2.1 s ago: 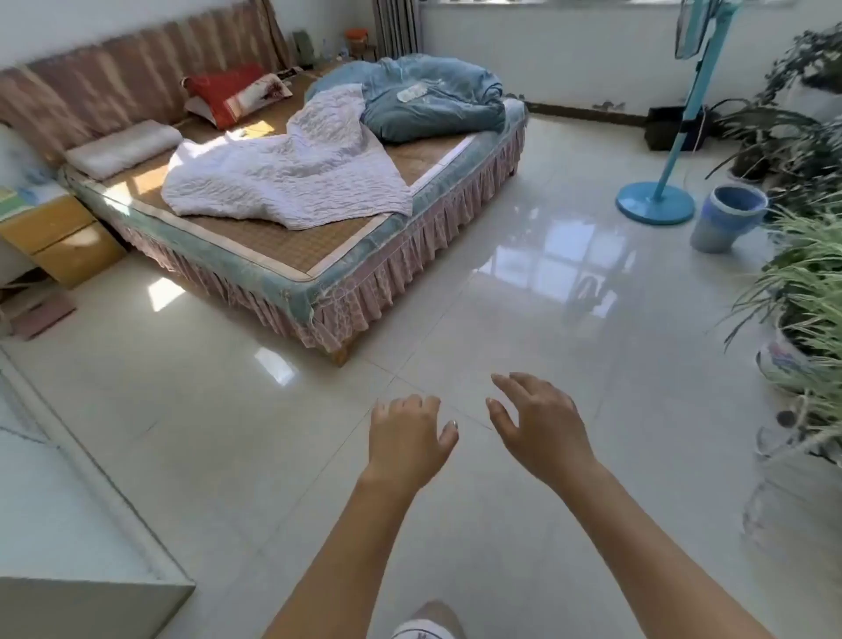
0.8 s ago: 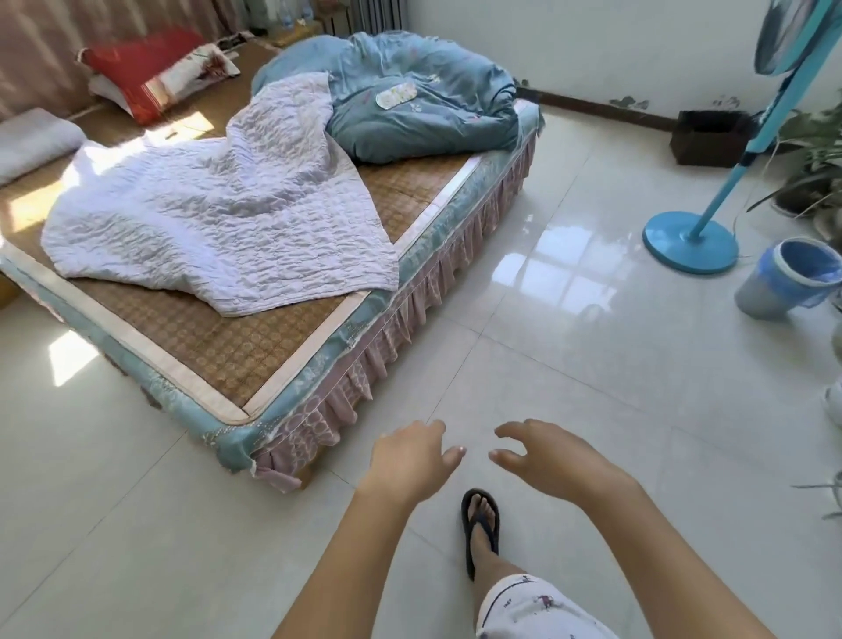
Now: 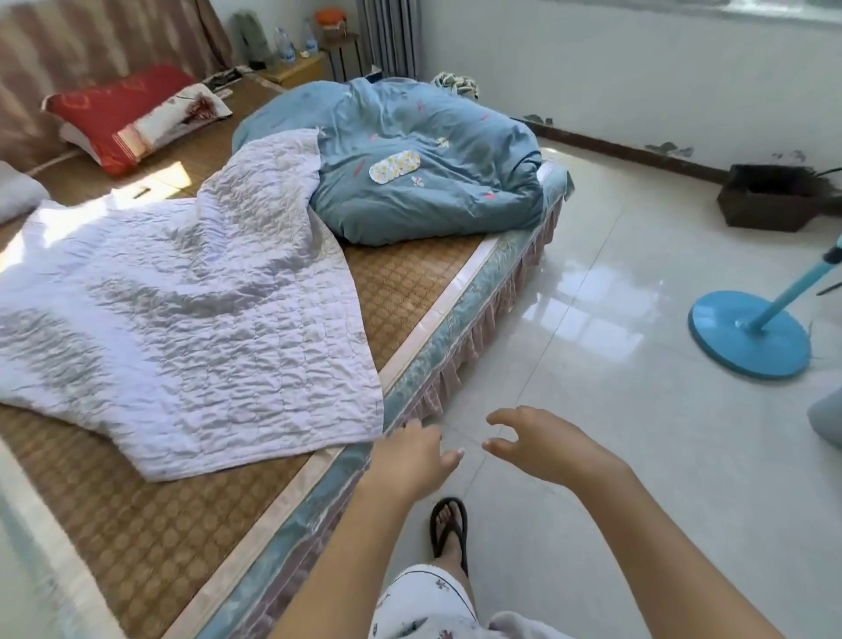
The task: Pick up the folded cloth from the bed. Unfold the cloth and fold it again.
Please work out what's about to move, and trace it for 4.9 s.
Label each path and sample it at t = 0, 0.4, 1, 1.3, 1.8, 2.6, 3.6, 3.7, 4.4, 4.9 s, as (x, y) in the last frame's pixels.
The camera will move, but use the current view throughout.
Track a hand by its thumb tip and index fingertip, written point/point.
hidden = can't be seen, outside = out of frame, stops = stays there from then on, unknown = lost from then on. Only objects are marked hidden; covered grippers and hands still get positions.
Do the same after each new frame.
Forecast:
floral cloth eye mask with white back: (395, 166) (395, 166) (395, 166) (395, 166) (397, 165) (410, 163) (475, 199) (467, 229) (324, 510) outside
left hand: (459, 439)/(433, 439) (453, 285)/(436, 289) (476, 170)/(462, 183) (449, 156)/(436, 170) (401, 162)/(387, 153) (408, 151)/(406, 153) (467, 191)/(467, 193) (461, 215)/(460, 217) (297, 527)/(301, 520) outside
right hand: (482, 430)/(484, 407) (479, 286)/(482, 282) (492, 168)/(489, 172) (469, 150)/(466, 154) (429, 149)/(429, 154) (435, 146)/(432, 152) (460, 180)/(467, 170) (451, 203)/(450, 205) (316, 495)/(296, 505) outside

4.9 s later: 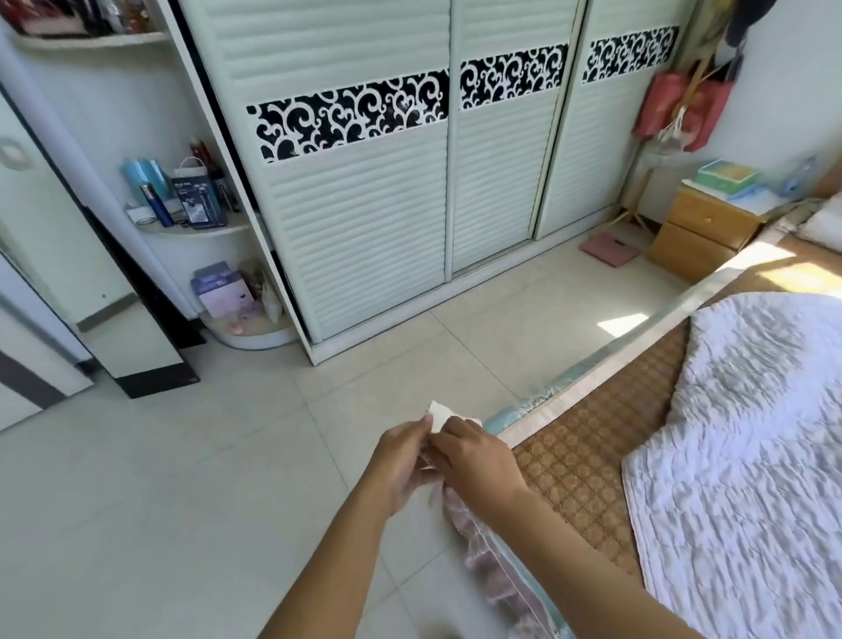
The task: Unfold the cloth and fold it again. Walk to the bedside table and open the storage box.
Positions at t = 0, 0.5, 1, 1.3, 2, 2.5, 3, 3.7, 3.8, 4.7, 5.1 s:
floral cloth eye mask with white back: (442, 418) (382, 308) (415, 254) (465, 224) (565, 179) (624, 157) (704, 133) (718, 131) (717, 135) (700, 180) (702, 180)
left hand: (431, 419)/(451, 433) (367, 298)/(382, 299) (413, 252)/(416, 254) (465, 221)/(469, 222) (561, 178)/(561, 181) (621, 155)/(621, 158) (697, 134)/(699, 134) (713, 131)/(712, 132) (712, 136)/(710, 137) (694, 176)/(686, 180) (703, 167)/(701, 170)
right hand: (430, 442)/(433, 443) (397, 295)/(393, 302) (419, 251)/(433, 252) (479, 231)/(493, 235) (579, 191)/(590, 195) (641, 158)/(647, 166) (719, 140)/(722, 149) (742, 136)/(743, 143) (745, 139)/(744, 146) (739, 184)/(739, 188) (746, 182)/(743, 186)

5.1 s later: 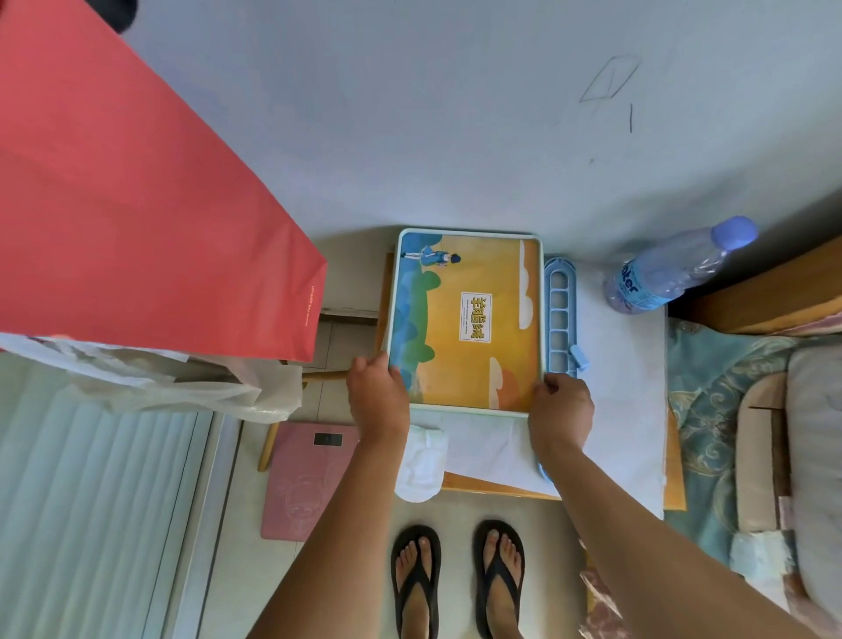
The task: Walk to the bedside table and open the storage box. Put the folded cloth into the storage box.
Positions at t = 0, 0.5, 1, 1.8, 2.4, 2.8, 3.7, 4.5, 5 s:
yellow cartoon storage box lid: (466, 320) (466, 321) (465, 320) (464, 321) (468, 312) (479, 318) (673, 458) (642, 425) (642, 425)
left hand: (384, 366)/(382, 356) (391, 347)/(385, 347) (390, 350)/(388, 345) (393, 319)/(386, 324) (387, 304)/(382, 321) (391, 313)/(389, 323) (604, 453)/(585, 450) (544, 456)/(519, 434) (426, 460)/(412, 412)
right hand: (553, 384)/(545, 380) (543, 367)/(546, 368) (548, 355)/(542, 360) (545, 333)/(542, 344) (555, 333)/(549, 345) (572, 341)/(564, 348) (759, 488)/(741, 491) (676, 463)/(685, 431) (538, 501)/(540, 454)

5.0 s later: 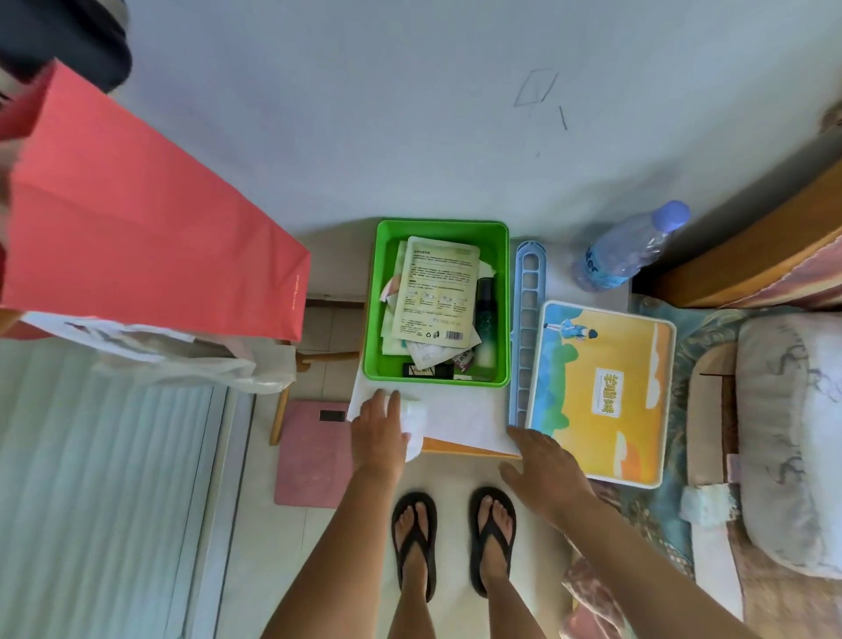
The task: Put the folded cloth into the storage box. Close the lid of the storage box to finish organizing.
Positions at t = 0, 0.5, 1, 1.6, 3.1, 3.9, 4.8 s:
floral cloth eye mask with white back: (408, 427) (414, 433) (449, 306) (446, 307) hidden hidden hidden
yellow cartoon storage box lid: (601, 393) (601, 393) (601, 393) (601, 393) (456, 334) (439, 302) (439, 303)
left hand: (408, 427)/(396, 385) (422, 437)/(404, 422) (436, 315)/(427, 308) (503, 392)/(503, 379) (375, 344)/(371, 339) (372, 307)/(360, 309) (379, 287)/(377, 308)
right hand: (501, 457)/(506, 419) (491, 453)/(495, 425) (489, 430)/(494, 406) (528, 437)/(530, 418) (540, 377)/(535, 362) (506, 334)/(517, 330) (494, 309)/(500, 318)

